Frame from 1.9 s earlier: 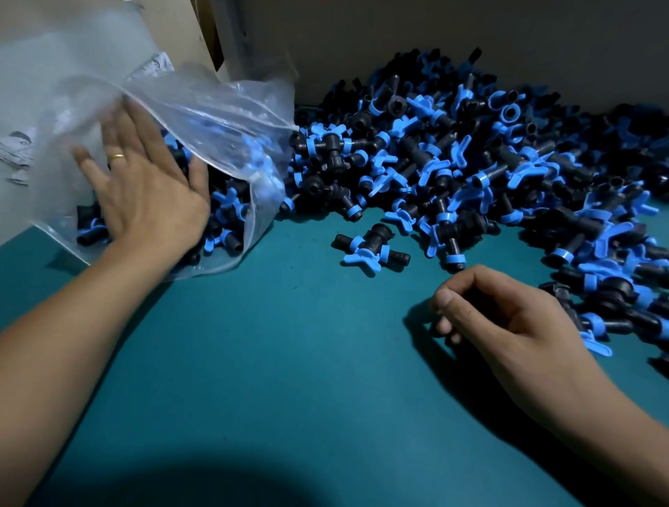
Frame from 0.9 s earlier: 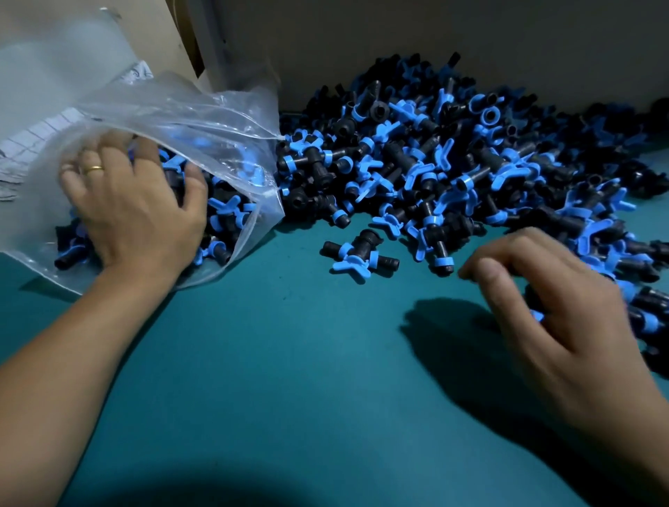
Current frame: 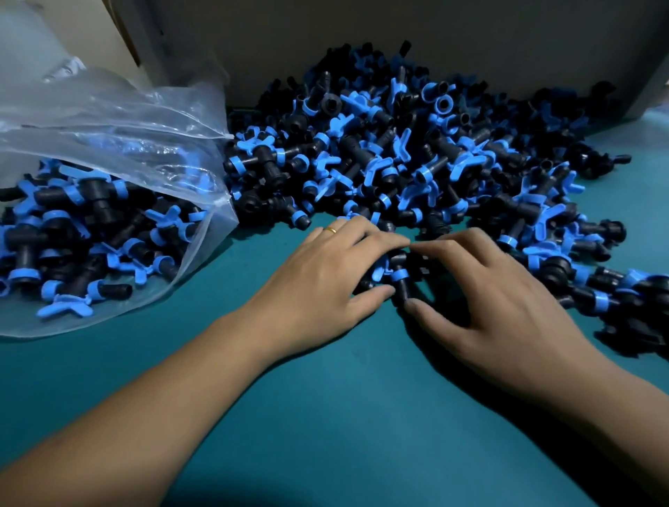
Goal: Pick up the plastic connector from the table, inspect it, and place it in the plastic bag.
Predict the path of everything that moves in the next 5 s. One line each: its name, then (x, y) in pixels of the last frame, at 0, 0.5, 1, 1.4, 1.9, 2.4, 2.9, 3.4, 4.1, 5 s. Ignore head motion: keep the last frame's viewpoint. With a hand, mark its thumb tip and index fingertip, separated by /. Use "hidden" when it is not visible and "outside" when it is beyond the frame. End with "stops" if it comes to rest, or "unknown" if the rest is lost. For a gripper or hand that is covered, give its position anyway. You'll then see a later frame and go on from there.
clear plastic bag of connectors: (104, 204) (104, 204) (104, 204) (104, 204) (104, 204) (104, 204) (104, 204) (104, 204) (104, 204) (59, 200)
black and blue valve connector: (397, 268) (412, 256) (411, 241) (402, 250) (415, 265) (392, 261) (406, 254) (417, 261) (52, 267) hidden
left hand: (390, 287)/(405, 241) (384, 271)/(399, 218) (390, 253)/(395, 242) (365, 242)/(368, 241) (381, 281)/(376, 266) (365, 232)/(368, 261) (372, 252)/(370, 248) (389, 273)/(398, 256) (41, 290)/(51, 284) (126, 221)/(38, 195)
right hand: (409, 304)/(413, 251) (422, 280)/(437, 251) (448, 260)/(499, 241) (435, 260)/(449, 246) (448, 286)/(479, 279) (433, 274)/(434, 246) (451, 253)/(448, 272) (446, 256)/(441, 280) (407, 302)/(396, 283) (393, 318)/(376, 304)

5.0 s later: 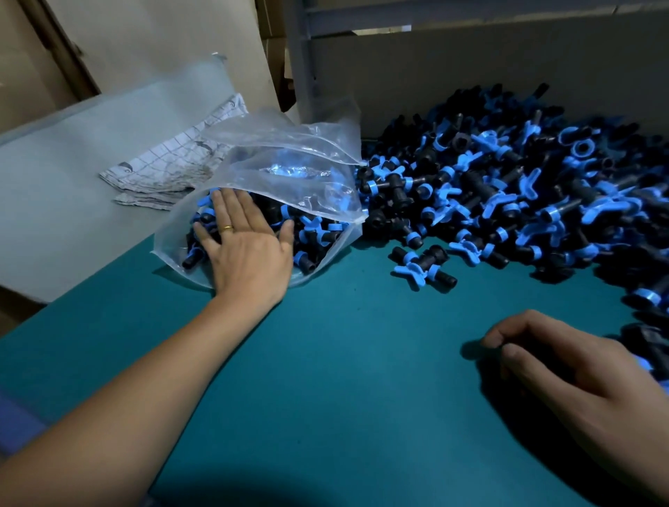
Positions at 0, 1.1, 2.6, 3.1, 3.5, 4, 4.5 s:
clear plastic bag of connectors: (272, 201) (281, 194) (317, 205) stops
black and blue valve connector: (423, 268) (423, 268) (500, 283) (516, 278) (519, 283) (520, 295) (509, 300)
left hand: (284, 221)/(234, 195) (300, 251)/(249, 217) (457, 261)/(483, 261) (484, 273)/(486, 260) (485, 296)/(491, 269) (483, 309)/(490, 286) (474, 278)/(491, 264)
right hand: (509, 337)/(488, 324) (565, 309)/(562, 296) (529, 319)/(533, 291) (564, 299)/(561, 285) (567, 320)/(565, 300) (560, 330)/(566, 325) (556, 307)/(561, 308)

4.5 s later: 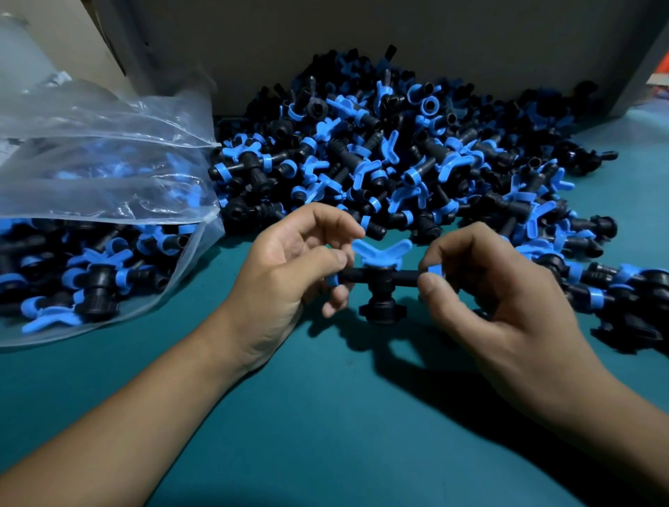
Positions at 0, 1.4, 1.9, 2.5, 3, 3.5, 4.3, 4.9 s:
clear plastic bag of connectors: (99, 211) hidden hidden (87, 200) (128, 181) (107, 211) stops
small bunch of black and blue connectors: (630, 305) (630, 305) (630, 305) (630, 305) (630, 305) (630, 305) (491, 215) hidden

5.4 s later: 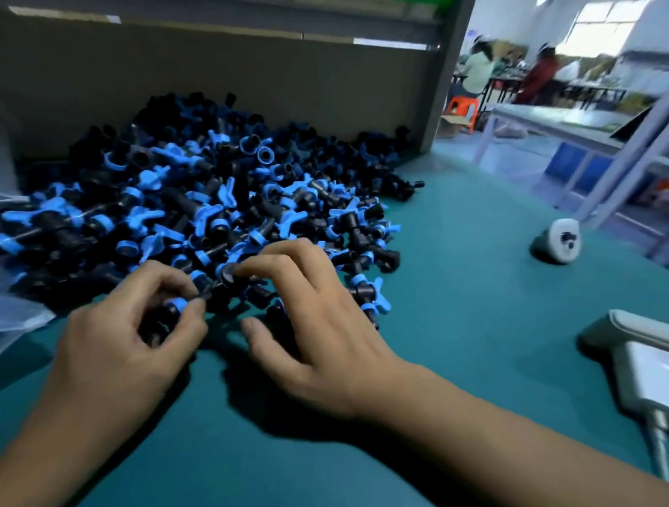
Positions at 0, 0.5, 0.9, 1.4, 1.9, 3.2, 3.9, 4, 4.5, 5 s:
black and blue valve connector: (193, 303) (218, 295) (241, 286) (258, 304) (254, 284) (238, 288) (249, 296) (249, 301) (200, 338) outside
left hand: (200, 305)/(186, 286) (195, 308)/(198, 295) (207, 310)/(210, 287) (226, 330)/(231, 302) (219, 301)/(219, 292) (188, 288)/(191, 325) (223, 322)/(208, 298) (226, 331)/(209, 313) (165, 352)/(179, 343) outside
right hand: (254, 318)/(247, 269) (258, 293)/(260, 275) (272, 275)/(275, 276) (278, 271)/(285, 283) (290, 258)/(290, 276) (276, 272)/(274, 273) (294, 293)/(275, 271) (292, 296)/(271, 273) (251, 328)/(256, 308) (249, 331)/(248, 313)

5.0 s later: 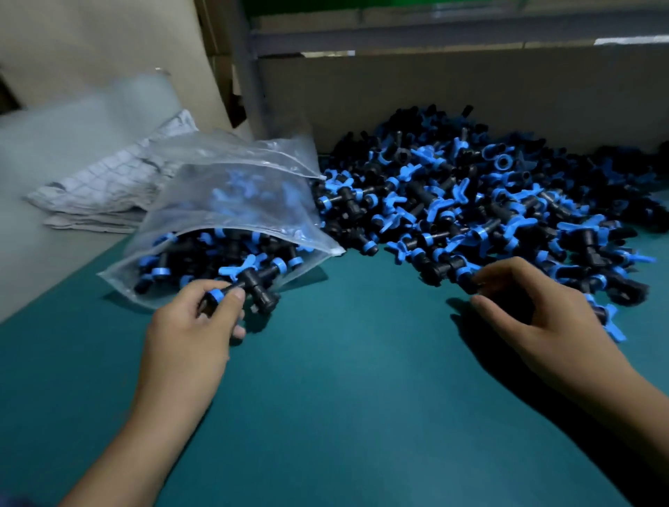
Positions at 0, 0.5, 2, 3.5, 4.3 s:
black and blue valve connector: (249, 282) (206, 258) hidden hidden hidden
left hand: (240, 289)/(243, 295) (188, 238)/(189, 242) (424, 286)/(428, 279) (456, 267)/(443, 287) (442, 270)/(450, 253)
right hand: (473, 302)/(476, 288) (476, 300)/(475, 282) (515, 278)/(520, 269) (511, 263)/(510, 246) (508, 282)/(509, 264)

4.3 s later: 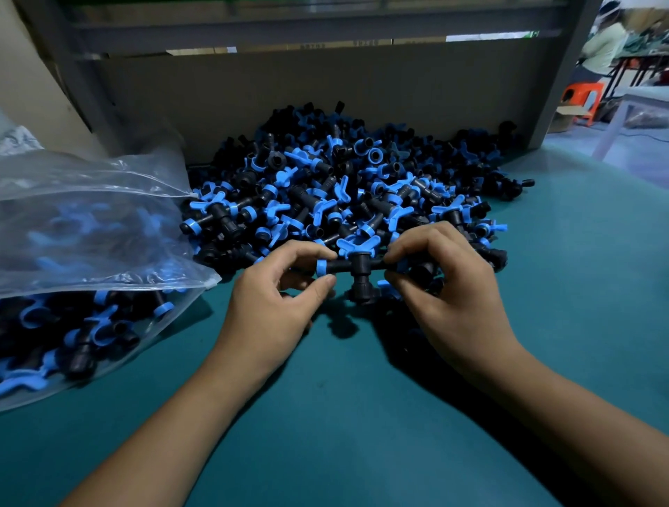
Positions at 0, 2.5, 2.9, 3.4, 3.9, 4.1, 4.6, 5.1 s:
black and blue valve connector: hidden hidden hidden (328, 274) (311, 273) (325, 277) (325, 271) (330, 271)
left hand: (330, 280)/(333, 261) (327, 294)/(312, 268) (339, 288)/(319, 247) (331, 287)/(321, 277) (301, 279)/(292, 270) (313, 280)/(314, 269) (297, 259)/(297, 254) (298, 248)/(302, 265)
right hand: (395, 277)/(390, 261) (313, 276)/(292, 256) (358, 299)/(360, 281) (379, 283)/(372, 272) (365, 290)/(356, 282) (347, 295)/(343, 265) (350, 279)/(346, 272) (362, 262)/(360, 276)

